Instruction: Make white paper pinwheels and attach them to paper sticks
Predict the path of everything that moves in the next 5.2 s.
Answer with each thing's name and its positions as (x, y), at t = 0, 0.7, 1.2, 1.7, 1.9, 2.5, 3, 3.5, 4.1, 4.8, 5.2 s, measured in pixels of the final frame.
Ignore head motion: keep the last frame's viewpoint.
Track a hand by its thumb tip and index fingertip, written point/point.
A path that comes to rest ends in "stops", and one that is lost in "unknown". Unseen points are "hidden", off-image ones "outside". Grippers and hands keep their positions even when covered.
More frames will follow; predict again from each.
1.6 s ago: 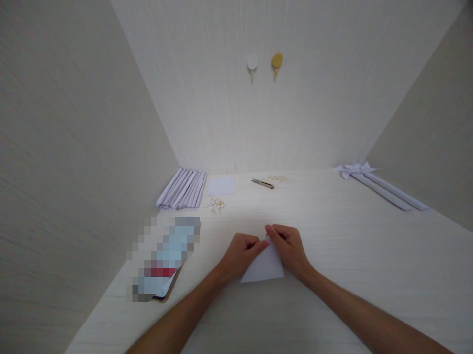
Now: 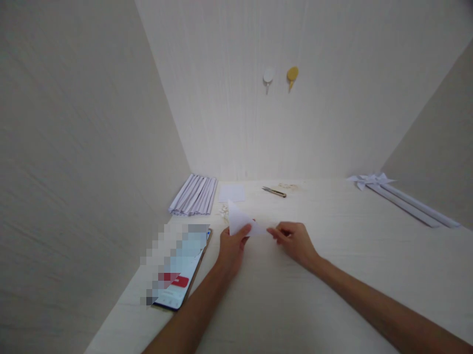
creased white paper square: (242, 220) (242, 221) (242, 223) (254, 219) (252, 219) (250, 216) (251, 216) stops
small metal thread snips: (275, 192) (271, 191) (277, 223) (280, 232) (280, 232) (266, 239) stops
left hand: (251, 225)/(248, 222) (252, 226)/(248, 221) (253, 227)/(253, 223) (256, 226)/(255, 232) (254, 224)/(255, 236) (253, 223)/(257, 223) (254, 223)/(258, 226) (255, 224)/(259, 227) (255, 224)/(259, 227) (255, 224)/(257, 225) (253, 225)/(253, 222)
right hand: (266, 228)/(272, 240) (278, 194)/(275, 197) (278, 225)/(279, 229) (281, 227)/(269, 235) (280, 231)/(273, 242) (268, 240)/(273, 259) stops

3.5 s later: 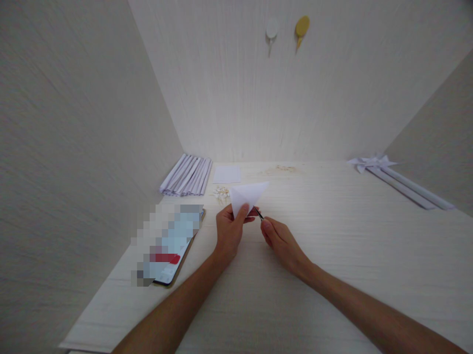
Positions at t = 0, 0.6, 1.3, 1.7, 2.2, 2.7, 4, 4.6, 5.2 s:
small metal thread snips: (262, 217) (261, 216) (261, 217) (257, 216) (257, 218) (257, 218) (258, 221) (258, 220) (283, 208)
right hand: (262, 218)/(268, 237) (262, 218)/(267, 237) (262, 218)/(267, 238) (261, 217)/(269, 237) (261, 219)/(270, 239) (261, 219)/(271, 239) (262, 221)/(275, 240) (260, 222)/(273, 239) (283, 202)/(278, 217)

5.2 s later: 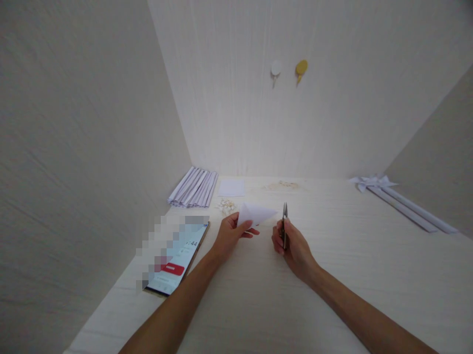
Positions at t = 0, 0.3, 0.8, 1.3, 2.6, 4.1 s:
creased white paper square: (255, 214) (263, 225) (261, 228) (260, 233) (263, 230) (256, 223)
small metal thread snips: (285, 225) (291, 225) (291, 223) (294, 221) (296, 220) (303, 220)
left hand: (254, 221)/(253, 218) (263, 230)/(260, 224) (250, 217)/(262, 229) (260, 233)/(259, 227) (256, 225)/(252, 219) (249, 217)/(249, 218)
right hand: (285, 219)/(280, 233) (287, 215)/(285, 224) (279, 221)/(283, 230) (278, 223)/(279, 226) (281, 221)/(284, 229) (284, 223)/(283, 227)

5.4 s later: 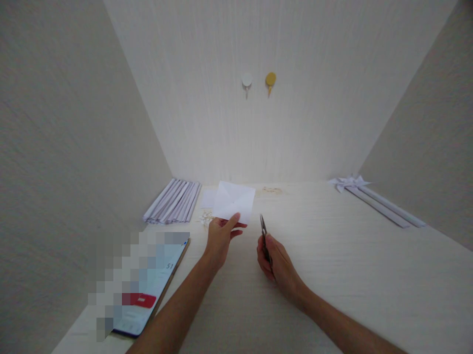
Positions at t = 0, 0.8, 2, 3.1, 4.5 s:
creased white paper square: (234, 203) (235, 215) (237, 218) stops
small metal thread snips: (265, 237) (260, 254) stops
left hand: (242, 214)/(240, 217) (241, 227)/(245, 230) (244, 231)/(246, 232) stops
right hand: (265, 232)/(259, 252) (262, 250)/(262, 276) (260, 253)/(264, 280) stops

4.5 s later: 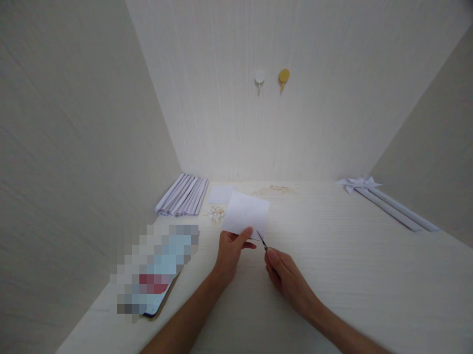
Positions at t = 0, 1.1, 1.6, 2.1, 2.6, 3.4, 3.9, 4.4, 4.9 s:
creased white paper square: (246, 215) (250, 220) (253, 221) (254, 222) (254, 223) (256, 223) (257, 223) (254, 221) (253, 210)
left hand: (253, 228)/(254, 227) (258, 233)/(258, 231) (260, 234)/(259, 231) (261, 237)/(259, 232) (262, 237)/(260, 231) (247, 224)/(240, 233) (247, 225)/(242, 233) (243, 222)/(238, 232) (245, 222)/(238, 226)

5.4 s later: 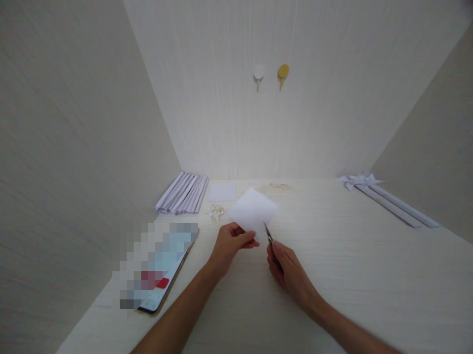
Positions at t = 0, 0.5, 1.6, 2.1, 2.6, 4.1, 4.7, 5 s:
creased white paper square: (253, 210) (240, 208) (244, 210) (245, 210) (245, 211) (249, 215) (253, 217) (255, 217)
left hand: (257, 232)/(254, 234) (251, 224)/(253, 226) (254, 226)/(255, 228) (255, 226)/(255, 228) (254, 226)/(255, 228) (259, 230)/(259, 231) (263, 234)/(263, 235) (263, 234)/(263, 236)

